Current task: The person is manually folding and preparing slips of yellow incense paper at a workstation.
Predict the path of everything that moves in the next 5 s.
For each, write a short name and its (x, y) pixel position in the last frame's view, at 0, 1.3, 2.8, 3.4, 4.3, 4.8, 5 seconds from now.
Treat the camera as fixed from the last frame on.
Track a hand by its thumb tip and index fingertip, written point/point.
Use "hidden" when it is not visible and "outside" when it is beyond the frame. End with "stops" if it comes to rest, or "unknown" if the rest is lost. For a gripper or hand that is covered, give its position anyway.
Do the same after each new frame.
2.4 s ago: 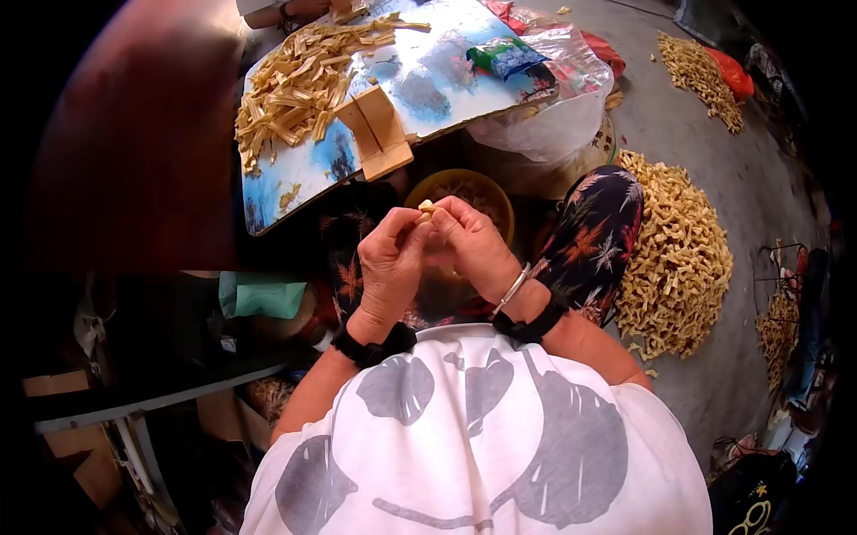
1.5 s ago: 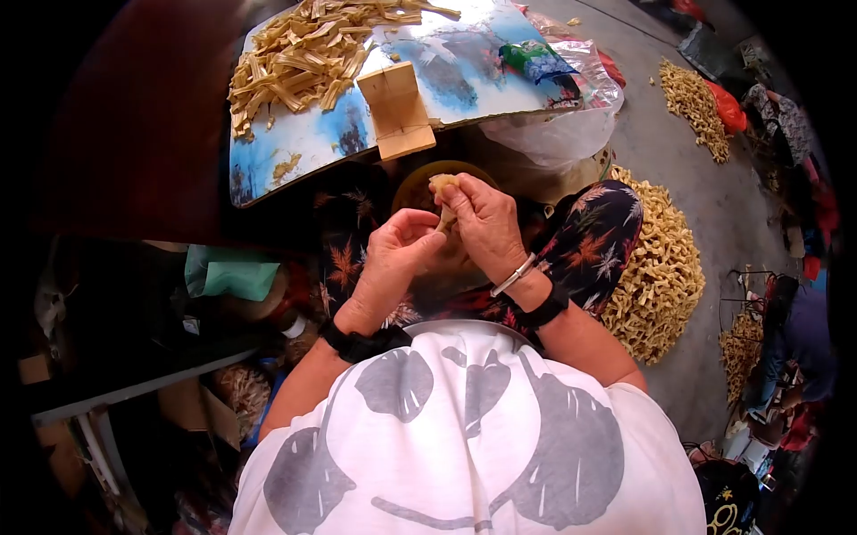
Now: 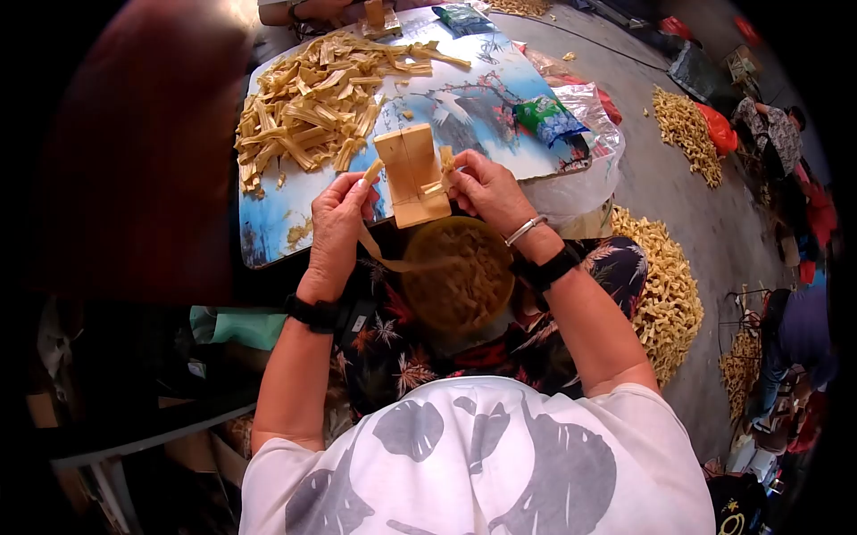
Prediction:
long yellow strip: (368, 241) (463, 310) (447, 291) (455, 284) (406, 182) (379, 160) (380, 172)
yellow knotted piece: hidden hidden hidden hidden hidden (429, 157) (462, 194)
left hand: (367, 180)/(377, 179) (438, 313)/(446, 304) (418, 287)/(418, 280) (453, 299)/(468, 301) (385, 187)/(387, 193) (372, 159)/(378, 168) (375, 174)/(382, 183)
right hand: (452, 174)/(451, 178) (473, 301)/(468, 281) (487, 299)/(484, 295) (454, 301)/(461, 287) (439, 166)/(441, 170) (437, 154)/(439, 152) (471, 199)/(470, 199)

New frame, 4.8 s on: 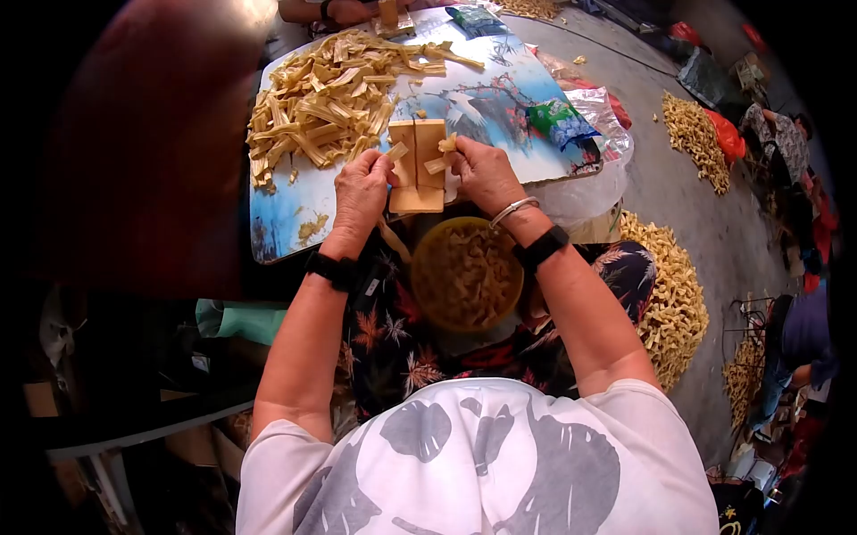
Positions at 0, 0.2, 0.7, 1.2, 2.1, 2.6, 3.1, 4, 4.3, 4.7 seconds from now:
long yellow strip: (392, 158) (394, 170) (463, 269) (463, 303) (481, 308) (450, 307) (465, 308) (449, 292) stops
yellow knotted piece: (443, 156) (475, 195) hidden hidden hidden hidden hidden hidden hidden hidden
left hand: (386, 157)/(391, 166) (388, 172)/(395, 181) (458, 280)/(461, 266) (450, 285)/(462, 289) (475, 312)/(496, 264) (432, 290)/(434, 284) (447, 312)/(453, 311) (439, 297)/(438, 296) (418, 285)/(420, 278) (451, 300)/(459, 290)
right hand: (451, 154)/(453, 152) (484, 199)/(483, 199) (445, 289)/(457, 258) (474, 299)/(472, 297) (488, 321)/(491, 316) (470, 327)/(472, 324) (471, 290)/(478, 289) (460, 302)/(459, 298) (466, 314)/(471, 312) (455, 296)/(456, 280)

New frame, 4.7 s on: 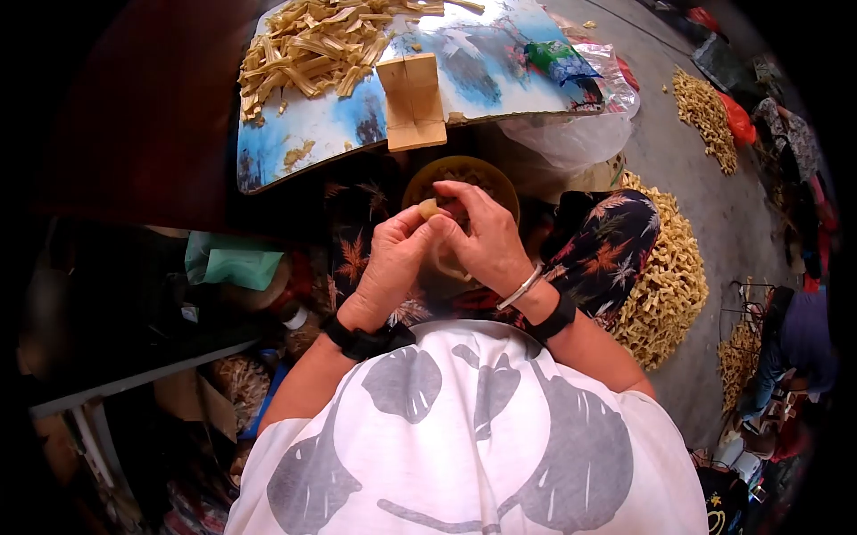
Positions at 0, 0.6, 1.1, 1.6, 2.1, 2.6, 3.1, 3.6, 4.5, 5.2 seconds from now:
long yellow strip: (428, 210) (445, 217) (429, 192) (393, 79) (367, 159) (358, 174) (407, 202) (397, 220) (465, 209) (463, 232)
yellow knotted piece: hidden hidden hidden (425, 72) (449, 89) hidden hidden hidden hidden hidden
left hand: (438, 221)/(447, 212) (438, 230)/(442, 240) (412, 205)/(414, 203) (383, 79)/(379, 83) (389, 77)/(389, 64) (355, 94)/(356, 97) (410, 201)/(417, 196) (400, 225)/(406, 218) (440, 223)/(438, 235) (446, 234)/(458, 213)
right hand: (441, 214)/(443, 198) (440, 208)/(443, 213) (446, 169)/(444, 179) (431, 77)/(438, 73) (454, 89)/(454, 88) (496, 184)/(493, 187) (455, 243)/(451, 226) (453, 218)/(447, 208) (459, 206)/(458, 197) (473, 211)/(463, 227)

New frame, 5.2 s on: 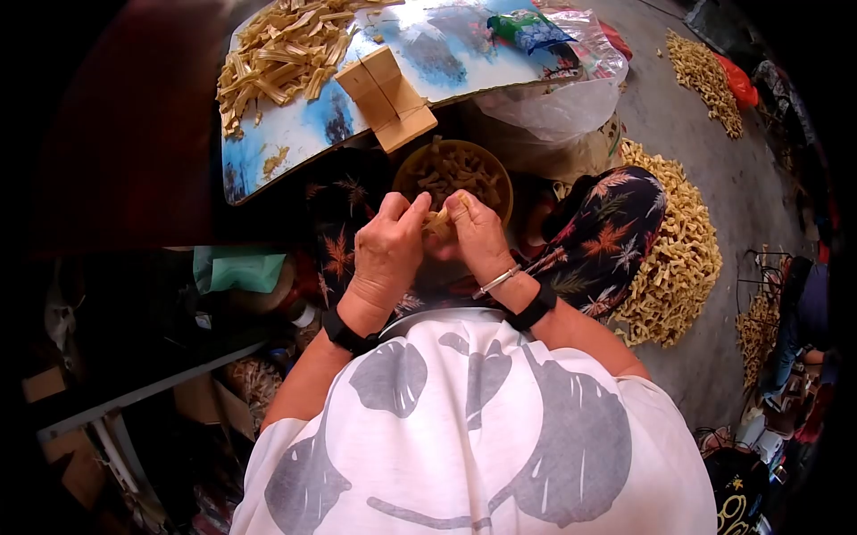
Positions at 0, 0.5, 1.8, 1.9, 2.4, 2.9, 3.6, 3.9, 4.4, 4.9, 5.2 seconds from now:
long yellow strip: (437, 219) (433, 214) (416, 186) (417, 206) (420, 193) (411, 210) (410, 193) (380, 147) (361, 173) (363, 141) (425, 168)
yellow knotted piece: hidden hidden hidden hidden hidden hidden hidden hidden (395, 76) (428, 136) hidden
left hand: (419, 223)/(428, 201) (416, 223)/(434, 196) (418, 214)/(426, 207) (420, 218)/(414, 203) (396, 210)/(400, 208) (397, 223)/(404, 220) (395, 214)/(392, 214) (363, 158)/(361, 158) (354, 87)/(354, 91) (362, 143)/(364, 135) (423, 179)/(424, 172)
right hand: (446, 197)/(439, 214) (434, 209)/(428, 212) (412, 195)/(407, 192) (419, 173)/(419, 177) (399, 206)/(409, 194) (413, 189)/(415, 186) (401, 199)/(410, 197) (397, 129)/(397, 135) (406, 81)/(407, 74) (439, 134)/(436, 139) (408, 179)/(409, 160)

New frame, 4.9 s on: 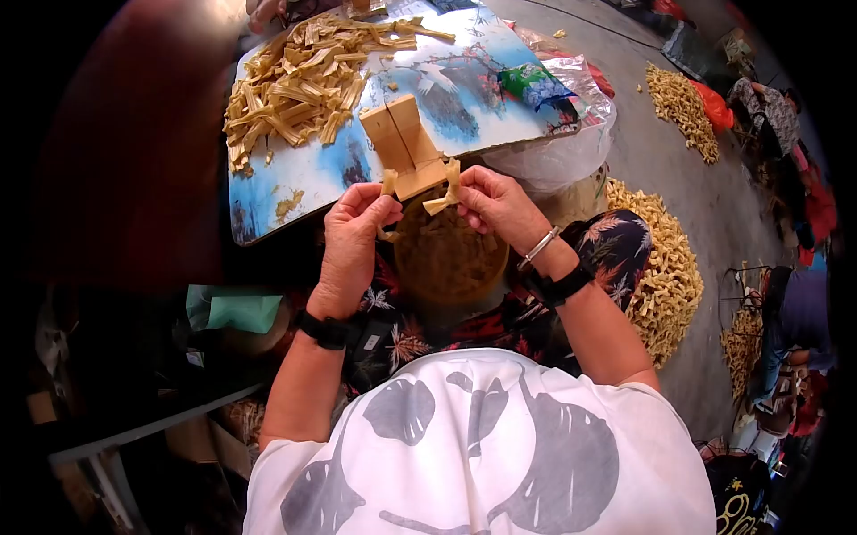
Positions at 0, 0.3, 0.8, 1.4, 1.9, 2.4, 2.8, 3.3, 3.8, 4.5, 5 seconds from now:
long yellow strip: (388, 194) (448, 223) (464, 242) (454, 258) (447, 259) (448, 256) (453, 251) (449, 254) (438, 251) (454, 234) (425, 249)
left hand: (388, 196)/(388, 188) (445, 233)/(446, 227) (444, 265)/(448, 260) (435, 259)/(440, 256) (426, 265)/(435, 253) (429, 263)/(445, 237) (439, 261)/(451, 233) (437, 253)/(437, 253) (410, 251)/(413, 247) (438, 264)/(443, 266) (403, 262)/(408, 271)
right hand: (458, 190)/(454, 194) (434, 234)/(433, 215) (452, 296)/(449, 291) (477, 240)/(472, 237) (458, 266)/(456, 264) (455, 247)/(450, 248) (453, 256)/(450, 246) (462, 248)/(458, 238) (472, 258)/(469, 245) (442, 252)/(449, 237) (439, 226)/(442, 229)

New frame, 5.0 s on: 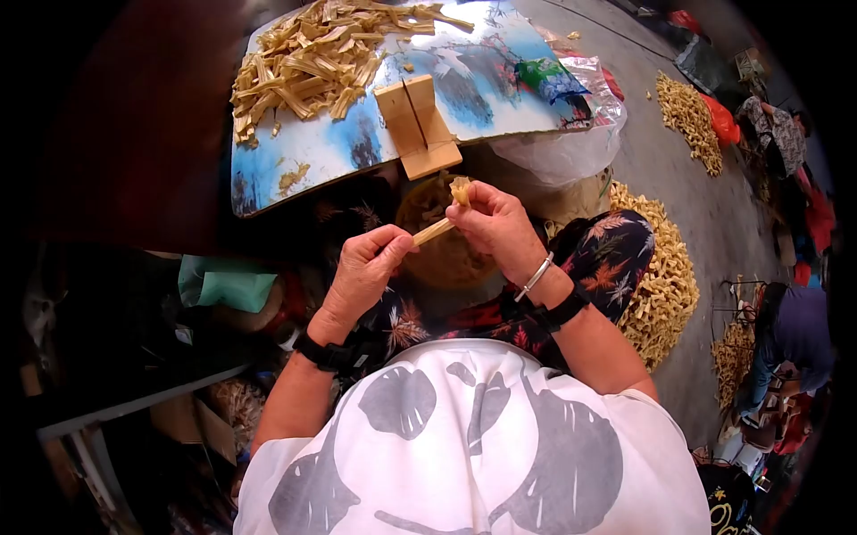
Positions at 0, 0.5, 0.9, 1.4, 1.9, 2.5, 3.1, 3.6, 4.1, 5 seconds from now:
long yellow strip: (434, 230) (411, 103) (377, 110) (403, 223) (388, 257) (383, 274) (388, 270) (394, 261) hidden hidden
yellow knotted piece: hidden hidden (446, 122) (465, 212) hidden hidden hidden hidden hidden hidden
left hand: (410, 241)/(413, 252) (389, 109)/(383, 114) (369, 119)/(381, 128) (387, 200)/(413, 199) (355, 231)/(394, 232) (372, 253)/(390, 251) (371, 248)/(399, 248) (373, 243)/(397, 234) (258, 83)/(274, 80) (500, 106)/(505, 107)
right hand: (450, 207)/(453, 211) (439, 97)/(445, 90) (452, 120)/(440, 125) (477, 203)/(462, 219) (490, 220)/(487, 224) (443, 212)/(440, 215) (475, 187)/(471, 210) (458, 213)/(456, 204) (512, 236)/(503, 229) (556, 290)/(568, 279)

